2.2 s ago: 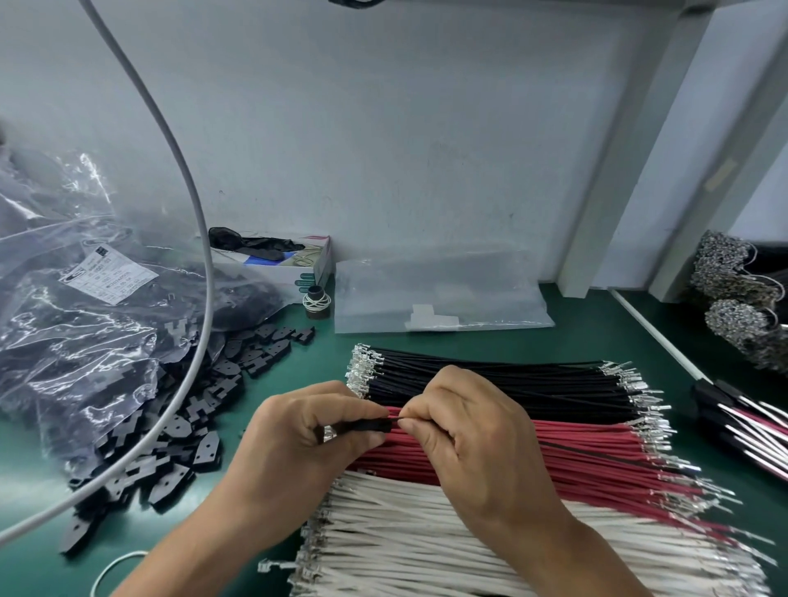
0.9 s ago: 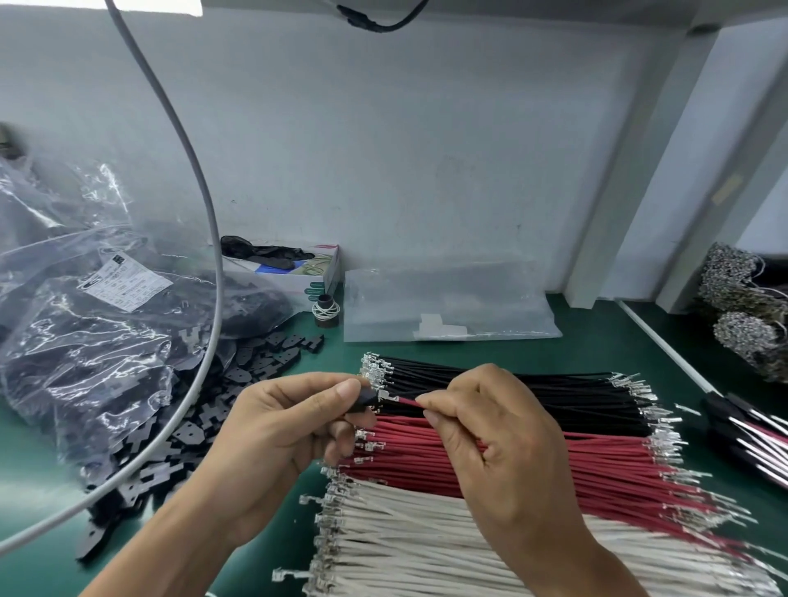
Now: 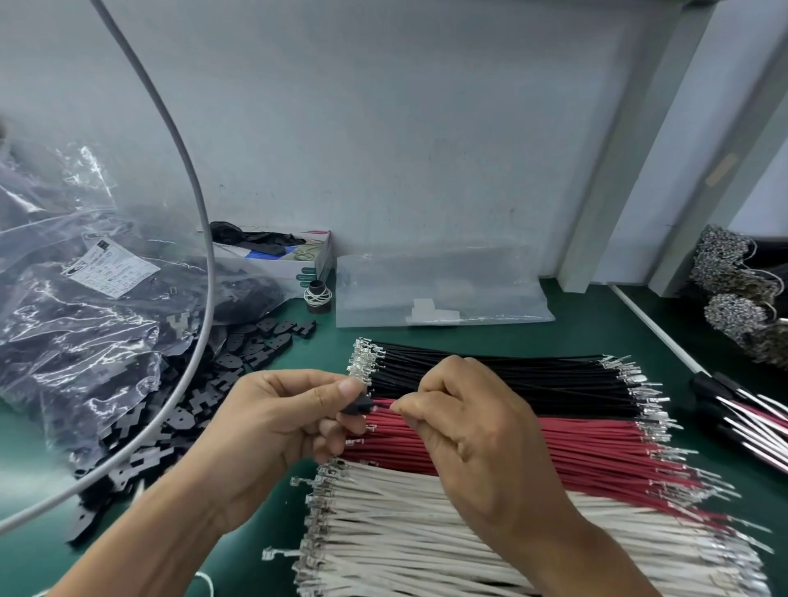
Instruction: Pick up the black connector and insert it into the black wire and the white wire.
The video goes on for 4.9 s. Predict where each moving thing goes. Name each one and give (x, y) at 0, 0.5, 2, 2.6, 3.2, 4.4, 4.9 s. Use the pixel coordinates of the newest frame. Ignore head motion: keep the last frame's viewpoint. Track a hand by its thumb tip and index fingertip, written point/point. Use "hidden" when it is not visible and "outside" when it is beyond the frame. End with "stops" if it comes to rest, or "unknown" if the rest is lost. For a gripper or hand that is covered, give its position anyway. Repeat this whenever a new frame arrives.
black plastic connector: (359, 405) (364, 402) (352, 384) (354, 386) (358, 407) (496, 178) outside
black wire: hidden hidden hidden (407, 402) (569, 432) (539, 244) outside
red wire: (385, 404) (400, 409) (564, 409) (584, 415) (556, 419) (551, 253) outside
white wire: hidden hidden (589, 483) (599, 473) (574, 471) (577, 270) outside
left hand: (356, 394)/(362, 397) (369, 427)/(371, 394) (355, 405)/(358, 377) (357, 406)/(359, 381) (366, 431)/(373, 402) (292, 362)/(295, 343) (291, 433)/(285, 422)
right hand: (408, 402)/(402, 400) (415, 403)/(411, 408) (423, 398)/(417, 412) (425, 398)/(417, 392) (405, 410)/(399, 407) (566, 283)/(543, 288) outside

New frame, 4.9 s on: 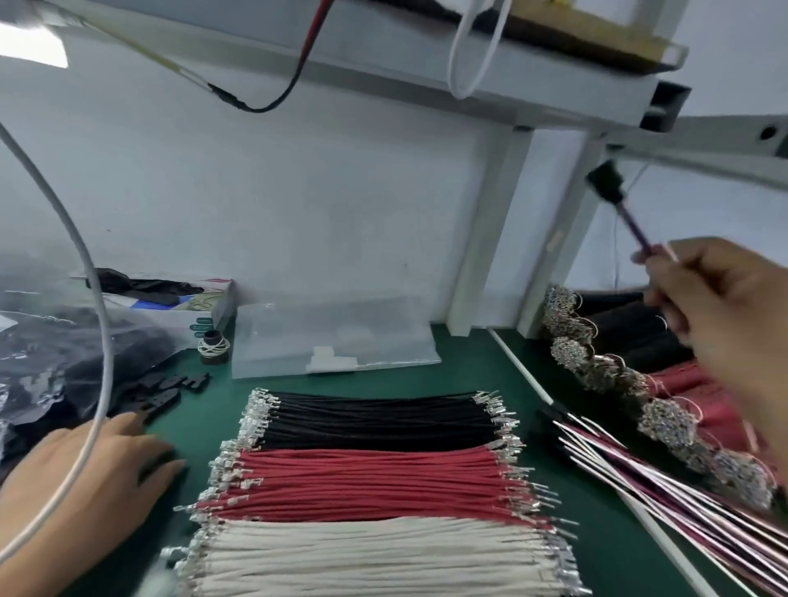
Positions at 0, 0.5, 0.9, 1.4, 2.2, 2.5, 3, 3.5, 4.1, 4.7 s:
black plastic connector: (606, 182) (561, 415) hidden hidden hidden hidden hidden hidden hidden hidden
white wire: (669, 250) (614, 441) hidden hidden hidden hidden hidden hidden hidden hidden
black plastic connector: hidden hidden hidden (176, 440) (233, 448) (242, 454) (245, 470) (243, 467) (224, 432) (236, 434)
black wire: hidden hidden hidden (300, 376) (440, 450) (427, 455) (410, 469) (407, 476) (383, 423) hidden
left hand: (173, 499)/(166, 487) (136, 549)/(142, 529) (164, 495)/(184, 473) (194, 455)/(202, 415) (247, 471)/(245, 439) (253, 476)/(250, 446) (262, 481)/(268, 458) (260, 480)/(264, 455) (234, 445)/(229, 418) (230, 443)/(234, 421)
right hand: (659, 247)/(643, 256) (638, 453)/(621, 430) (348, 389)/(340, 387) (317, 376)/(312, 377) (317, 421)/(317, 424) (305, 429)/(301, 434) (289, 454)/(286, 456) (284, 455)/(291, 460) (278, 489)/(281, 482) (302, 442)/(295, 447)

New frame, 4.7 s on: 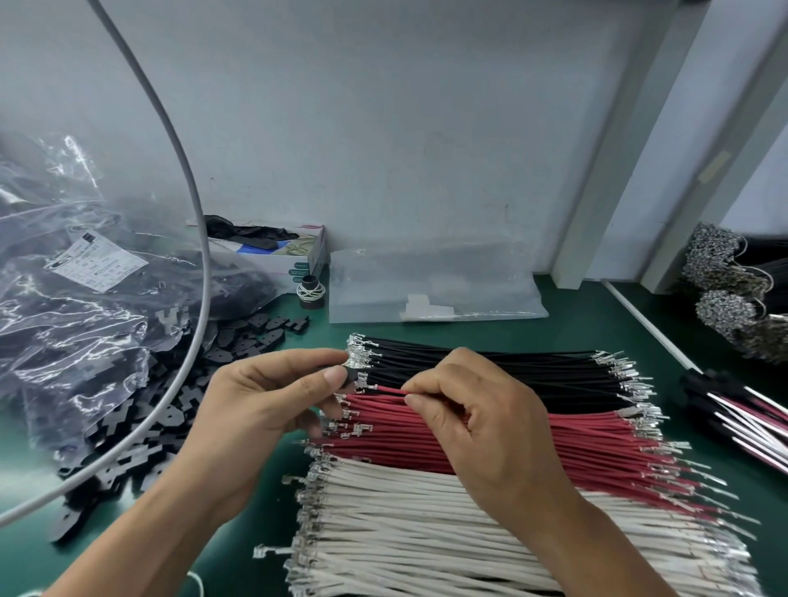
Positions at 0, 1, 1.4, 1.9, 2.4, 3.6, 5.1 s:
black plastic connector: (346, 375) (341, 379) (340, 381) (341, 397) (353, 406) (345, 393) (344, 405)
red wire: (392, 390) (395, 381) (388, 390) (559, 415) (545, 418) (518, 413) (564, 417)
left hand: (343, 383)/(341, 362) (336, 372)/(344, 374) (335, 376)/(344, 378) (335, 383)/(347, 392) (364, 428)/(371, 398) (358, 408)/(359, 375) (355, 428)/(358, 396)
right hand: (413, 389)/(405, 393) (420, 379)/(405, 376) (411, 385)/(395, 381) (417, 398)/(402, 392) (397, 408)/(398, 412) (366, 470)/(375, 471) (407, 405)/(412, 413)

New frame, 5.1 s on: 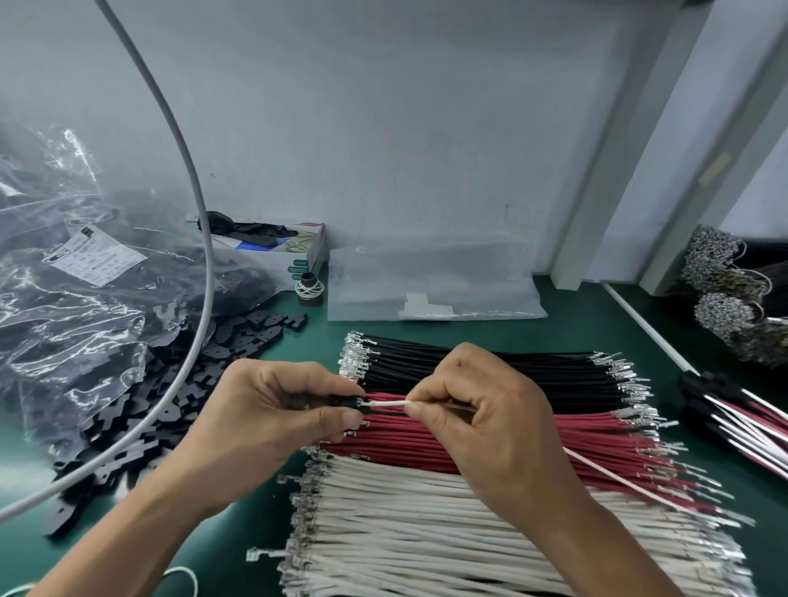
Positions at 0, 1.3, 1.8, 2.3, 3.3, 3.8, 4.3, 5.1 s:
black plastic connector: (341, 402) (349, 404) (583, 108) (744, 315) hidden hidden hidden hidden
black wire: hidden hidden (603, 201) outside hidden hidden hidden hidden
red wire: (561, 417) (543, 417) (618, 208) outside hidden hidden hidden hidden
white wire: (576, 457) (556, 460) (635, 235) outside hidden hidden hidden hidden
black plastic connector: hidden hidden hidden hidden hidden hidden (285, 354) (335, 384)
black wire: hidden hidden hidden hidden hidden hidden (567, 329) (595, 419)
left hand: (352, 426)/(356, 393) (357, 425)/(360, 394) (277, 361)/(274, 334) (254, 375)/(260, 363) (259, 392)/(270, 382) (277, 391)/(294, 377) (291, 362)/(301, 346) (347, 410)/(346, 372)
right hand: (405, 403)/(409, 412) (387, 392)/(398, 405) (611, 255)/(595, 261) outside (459, 337)/(443, 324) (424, 336)/(415, 341) (458, 321)/(433, 309) (457, 362)/(441, 354)

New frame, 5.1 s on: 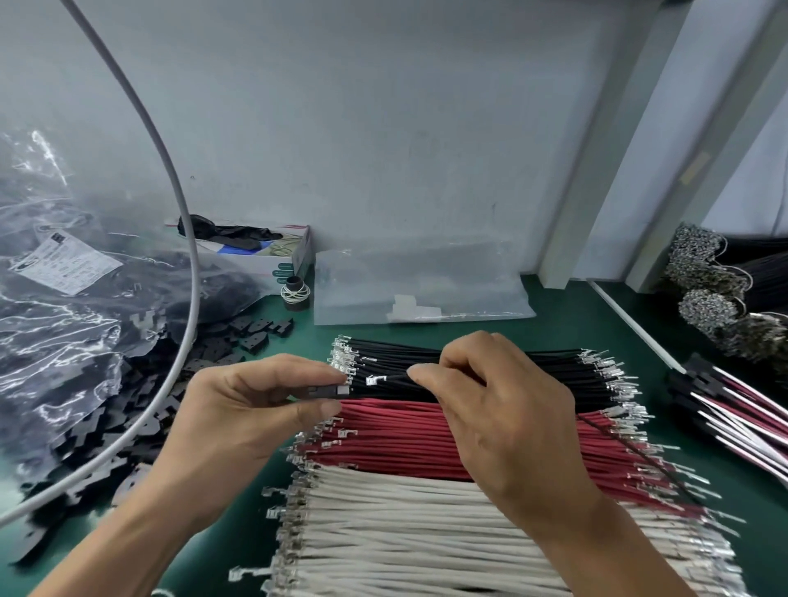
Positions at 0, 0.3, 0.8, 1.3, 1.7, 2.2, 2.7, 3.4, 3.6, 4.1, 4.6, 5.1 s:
black plastic connector: (320, 391) (331, 398) (329, 408) (339, 416) (341, 409) (314, 374) (330, 376) (338, 385) (339, 397) (337, 406) (325, 408) (342, 408)
black wire: (585, 421) (568, 422) (558, 429) (549, 440) (534, 443) (532, 425) (528, 410) (495, 359) (495, 358) hidden hidden hidden
red wire: hidden hidden hidden hidden hidden hidden (375, 395) (377, 399) (374, 405) (551, 421) (542, 434) (541, 445)
left hand: (333, 419)/(332, 379) (343, 424)/(340, 384) (344, 430)/(346, 396) (353, 435)/(358, 407) (355, 429)/(354, 397) (323, 386)/(322, 354) (329, 382)/(321, 369) (327, 388)/(337, 388) (333, 396)/(339, 395) (334, 399)/(342, 406) (327, 397)/(339, 404) (354, 429)/(355, 398)
right hand: (445, 366)/(429, 357) (426, 375)/(407, 371) (404, 397)/(392, 389) (392, 400)/(378, 390) (385, 391)/(382, 393) (383, 420)/(387, 424) (399, 390)/(384, 396) (399, 391)/(381, 397) (394, 395)/(381, 399) (394, 402)/(388, 401) (400, 398)/(388, 392) (384, 410)/(383, 404)

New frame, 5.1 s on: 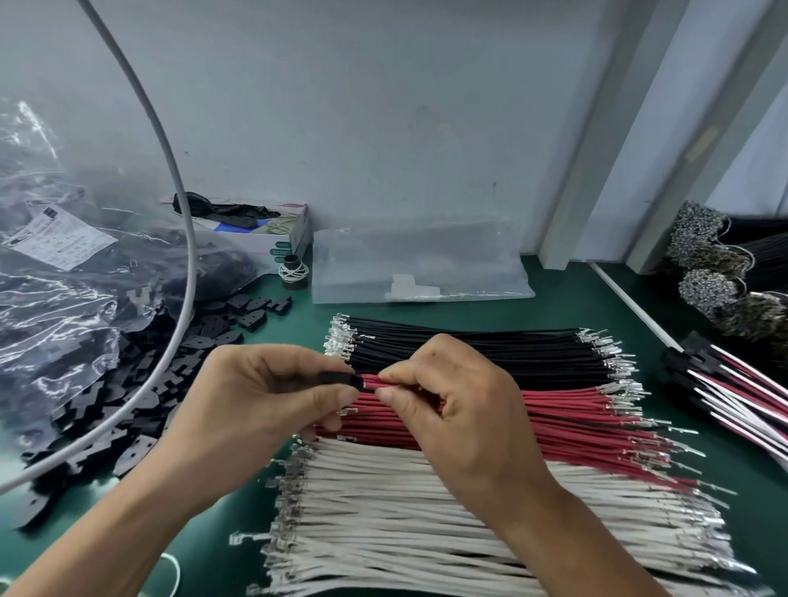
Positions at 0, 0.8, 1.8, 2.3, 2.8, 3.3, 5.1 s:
black plastic connector: (340, 380) (332, 363) (329, 362) (327, 362) (323, 364) (332, 377) (708, 353)
red wire: (537, 416) (381, 371) (406, 375) (418, 376) (561, 414) (529, 407) hidden
white wire: hidden hidden (582, 457) (387, 326) (568, 429) (538, 436) outside
left hand: (351, 400)/(352, 371) (345, 382)/(344, 358) (333, 384)/(337, 357) (335, 381)/(336, 357) (330, 385)/(335, 359) (345, 399)/(349, 374) (167, 407)/(184, 392)
right hand: (382, 382)/(381, 378) (364, 444)/(368, 432) (408, 371)/(392, 379) (443, 323)/(431, 316) (397, 370)/(388, 366) (386, 372)/(378, 375) outside

